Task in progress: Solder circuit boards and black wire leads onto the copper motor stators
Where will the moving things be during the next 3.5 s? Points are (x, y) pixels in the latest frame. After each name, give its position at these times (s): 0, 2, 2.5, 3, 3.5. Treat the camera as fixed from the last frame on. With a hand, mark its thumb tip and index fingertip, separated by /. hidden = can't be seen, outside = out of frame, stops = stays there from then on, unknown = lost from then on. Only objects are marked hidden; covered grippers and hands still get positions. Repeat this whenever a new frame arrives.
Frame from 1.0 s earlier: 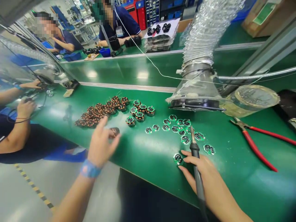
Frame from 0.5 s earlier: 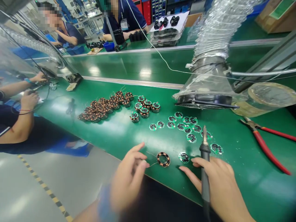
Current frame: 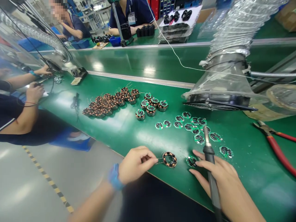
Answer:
soldering iron: (210, 163) hidden hidden hidden (182, 158)
round green circuit board: (191, 162) (167, 161) stops
left hand: (157, 159)/(158, 165) (161, 161)/(163, 159) (161, 161)/(163, 159) (160, 160)/(163, 160) (163, 169)/(163, 167)

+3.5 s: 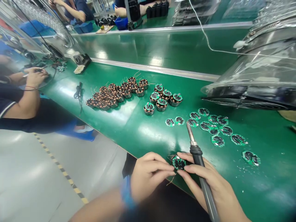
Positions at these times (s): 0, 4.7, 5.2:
left hand: (175, 172)/(175, 170) (169, 160)/(170, 165) (169, 160)/(170, 166)

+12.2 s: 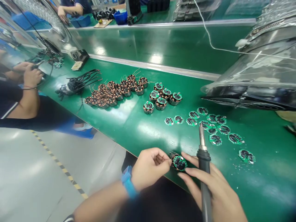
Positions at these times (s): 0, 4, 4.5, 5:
bundle of black wire leads: (76, 85) hidden (50, 94) (108, 118)

